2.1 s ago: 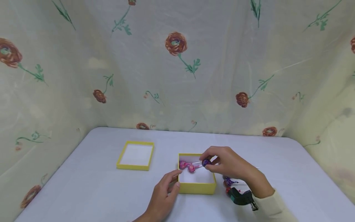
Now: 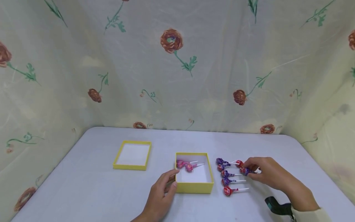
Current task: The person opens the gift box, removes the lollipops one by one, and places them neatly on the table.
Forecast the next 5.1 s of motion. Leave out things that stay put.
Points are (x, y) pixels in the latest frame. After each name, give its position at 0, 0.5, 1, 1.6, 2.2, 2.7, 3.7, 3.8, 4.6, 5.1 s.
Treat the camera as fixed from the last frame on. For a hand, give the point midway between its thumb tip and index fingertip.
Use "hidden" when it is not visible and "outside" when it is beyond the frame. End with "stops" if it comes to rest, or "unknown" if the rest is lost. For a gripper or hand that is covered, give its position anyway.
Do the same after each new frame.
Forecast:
purple lollipop: (245, 171) (248, 175) (247, 177) stops
right hand: (244, 169) (244, 172) (244, 173) (243, 173) (244, 171) (240, 169) (211, 152) (209, 152) (193, 159) (191, 165)

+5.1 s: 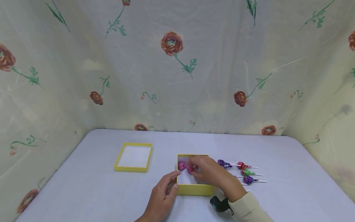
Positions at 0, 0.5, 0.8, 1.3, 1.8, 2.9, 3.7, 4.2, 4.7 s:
pink lollipop: (190, 169) (191, 169) (191, 171) (191, 173) (192, 175) (189, 170) (196, 162) (213, 165) (229, 172)
right hand: (192, 167) (192, 168) (193, 168) (193, 171) (193, 172) (191, 168) (197, 160) (213, 165) (229, 172)

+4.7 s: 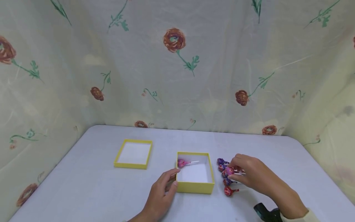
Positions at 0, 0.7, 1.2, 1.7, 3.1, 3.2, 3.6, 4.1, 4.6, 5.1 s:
pink lollipop: (229, 171) (248, 178) (253, 180) (253, 183) (250, 188) stops
right hand: (229, 170) (246, 177) (249, 179) (249, 181) (248, 182) (249, 182) (245, 178) (226, 167) (206, 159) (195, 156)

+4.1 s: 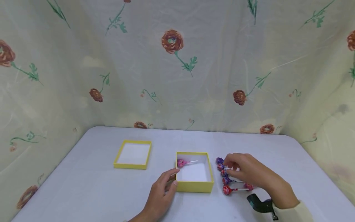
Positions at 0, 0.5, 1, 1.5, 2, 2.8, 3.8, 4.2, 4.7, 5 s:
pink lollipop: (181, 163) (181, 163) (181, 163) (181, 163) (181, 163) (181, 164) (182, 171) (183, 171) (183, 170) (182, 167)
right hand: (224, 166) (205, 159) (194, 156) (186, 157) (186, 159) (185, 161) (185, 167) (185, 168) (186, 168) (185, 165)

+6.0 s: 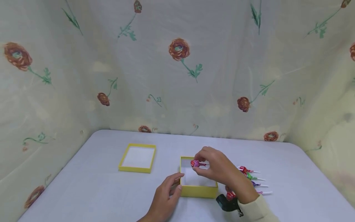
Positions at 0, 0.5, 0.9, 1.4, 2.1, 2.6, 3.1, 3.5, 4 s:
pink lollipop: (195, 163) (215, 173) (236, 182) (249, 190) (256, 198) (255, 201) (255, 201) stops
right hand: (196, 162) (215, 170) (235, 179) (245, 186) (254, 194) (253, 196) (254, 197) (253, 195) (244, 187)

